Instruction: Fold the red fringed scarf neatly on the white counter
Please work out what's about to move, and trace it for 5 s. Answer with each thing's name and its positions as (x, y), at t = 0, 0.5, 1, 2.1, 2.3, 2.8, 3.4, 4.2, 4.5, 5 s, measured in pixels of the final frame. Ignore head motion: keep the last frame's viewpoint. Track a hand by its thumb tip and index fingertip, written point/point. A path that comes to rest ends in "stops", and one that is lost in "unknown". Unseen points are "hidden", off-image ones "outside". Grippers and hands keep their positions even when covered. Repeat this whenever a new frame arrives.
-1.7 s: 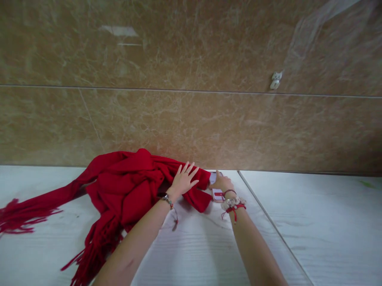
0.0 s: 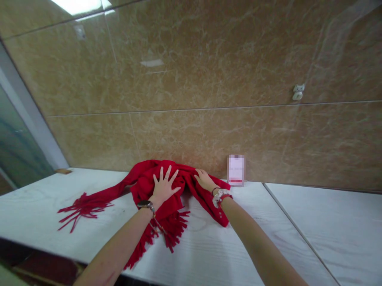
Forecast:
red fringed scarf: (170, 166) (179, 169) (220, 158) (283, 185) (274, 202) (271, 202) stops
pile of red fringed scarves: (164, 195) (160, 188) (153, 188) (147, 191) (147, 191) (151, 189) (147, 181) (148, 178) (145, 184) (144, 186)
left hand: (179, 187)/(177, 170) (154, 184)/(157, 173) (148, 182)/(152, 174) (168, 182)/(168, 169) (174, 185)/(173, 172) (149, 195)/(138, 180) (148, 184)/(139, 171) (146, 178)/(139, 167) (141, 184)/(137, 173) (134, 196)/(123, 187)
right hand: (195, 175)/(194, 170) (199, 172)/(196, 172) (246, 148)/(246, 149) (327, 162)/(316, 156) (290, 187)/(281, 186) (178, 201)/(186, 183) (155, 185)/(171, 172) (154, 181)/(169, 170) (161, 202)/(175, 182) (154, 206)/(172, 187)

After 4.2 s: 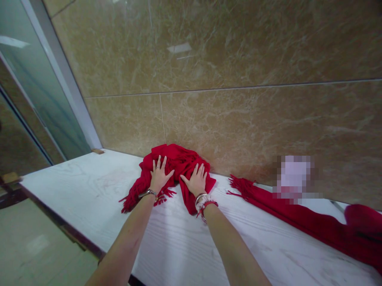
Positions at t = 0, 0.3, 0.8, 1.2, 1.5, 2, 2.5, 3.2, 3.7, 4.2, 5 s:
red fringed scarf: (337, 230) (337, 230) (337, 230) (337, 230) (337, 230) (337, 230) (337, 230) (311, 229) (294, 224) (312, 227) (343, 237)
pile of red fringed scarves: (173, 169) (171, 177) (170, 178) (172, 168) (172, 165) (172, 172) (166, 176) stops
left hand: (172, 169)/(165, 156) (168, 176)/(164, 163) (160, 188)/(148, 177) unknown
right hand: (181, 175)/(197, 164) (192, 202)/(205, 180) (182, 205)/(201, 185) (180, 185)/(202, 175) (179, 182)/(201, 173) (179, 192)/(202, 180) (253, 210)/(248, 198) (289, 222)/(278, 218) (340, 232)/(343, 222) outside (289, 223)/(279, 207)

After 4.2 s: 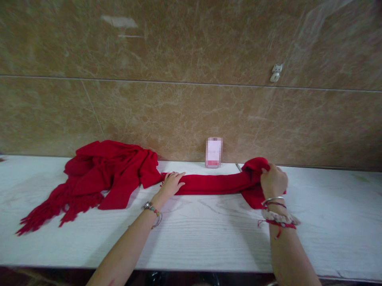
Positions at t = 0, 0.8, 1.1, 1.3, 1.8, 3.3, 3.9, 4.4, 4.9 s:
red fringed scarf: (230, 184) (240, 184) (239, 184) (240, 184) (238, 183) (234, 180) (221, 184) (209, 203) (206, 202)
left hand: (183, 183)/(185, 174) (188, 182)/(187, 185) (184, 186)/(182, 188) (183, 189)/(182, 192) (183, 184)/(185, 181) (174, 172)/(175, 168) (158, 167)/(160, 164) (181, 189)/(183, 175) (174, 180)/(176, 172)
right hand: (265, 170)/(266, 166) (207, 183)/(202, 174) (206, 185)/(202, 176) (206, 183)/(201, 178) (204, 186)/(200, 184) (201, 191)/(200, 195) (228, 212)/(231, 215) (206, 199)/(199, 188) (204, 196)/(198, 190)

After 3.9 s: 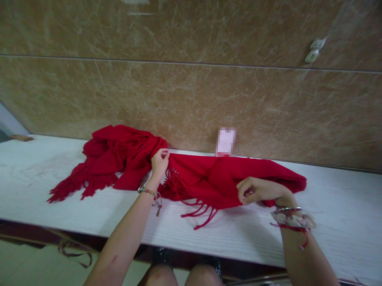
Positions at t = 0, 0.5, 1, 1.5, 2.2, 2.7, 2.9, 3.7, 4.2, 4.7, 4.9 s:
red fringed scarf: (230, 176) (216, 193) (213, 192) (211, 191) (211, 190) (211, 190) (212, 187) (212, 190) (214, 188) (213, 190) (215, 191)
left hand: (168, 155)/(169, 151) (190, 177)/(192, 164) (183, 168)/(186, 161) (187, 177)/(193, 167) (186, 171)/(190, 163) (185, 166)/(188, 160) (178, 160)/(180, 155) (188, 173)/(191, 163) (186, 164)/(188, 161) (192, 178)/(197, 169) (203, 174)/(208, 164)
right hand: (240, 204)/(242, 208) (215, 189)/(209, 178) (213, 186)/(207, 180) (213, 192)/(213, 193) (214, 184)/(210, 183) (213, 187)/(210, 189) (219, 184)/(216, 187) (216, 186)/(213, 185) (216, 183)/(223, 190) (219, 190)/(219, 191) (220, 188)/(220, 189)

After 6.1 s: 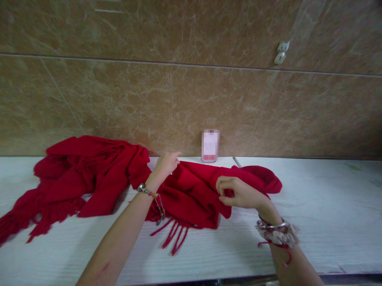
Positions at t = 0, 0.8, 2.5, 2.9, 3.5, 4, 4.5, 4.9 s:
red fringed scarf: (203, 191) (196, 196) (189, 175) (193, 197) (195, 196) (191, 184) (196, 197) (198, 198)
left hand: (177, 162)/(182, 155) (172, 166)/(172, 159) (136, 138)/(138, 127) (162, 168)/(164, 160) (179, 170)/(184, 163) (154, 150)/(155, 141) (184, 180)/(190, 167) (187, 188)/(196, 180)
right hand: (221, 198)/(226, 202) (213, 181)/(214, 184) (255, 158)/(253, 159) (231, 165)/(230, 172) (219, 173)/(217, 176) (253, 157)/(249, 164) (215, 181)/(212, 173) (216, 183)/(213, 177)

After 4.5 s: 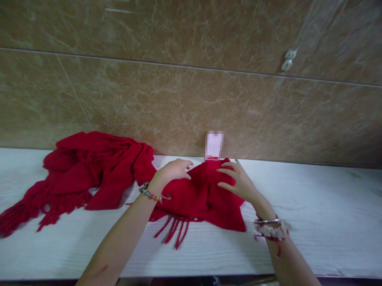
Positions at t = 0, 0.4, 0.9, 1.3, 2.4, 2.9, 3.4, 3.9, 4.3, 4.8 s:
left hand: (188, 179)/(194, 166) (191, 187)/(199, 179) (193, 181)/(199, 178) (183, 168)/(190, 161) (169, 168)/(170, 162) (193, 179)/(202, 169) (186, 166)/(193, 159) (170, 171)/(174, 165) (191, 183)/(196, 170) (190, 171)/(193, 168)
right hand: (219, 181)/(216, 172) (219, 183)/(216, 177) (225, 176)/(223, 179) (227, 178)/(223, 172) (248, 163)/(244, 168) (223, 175)/(221, 176) (219, 178)/(217, 180) (241, 167)/(238, 179) (214, 186)/(211, 174) (211, 185)/(209, 186)

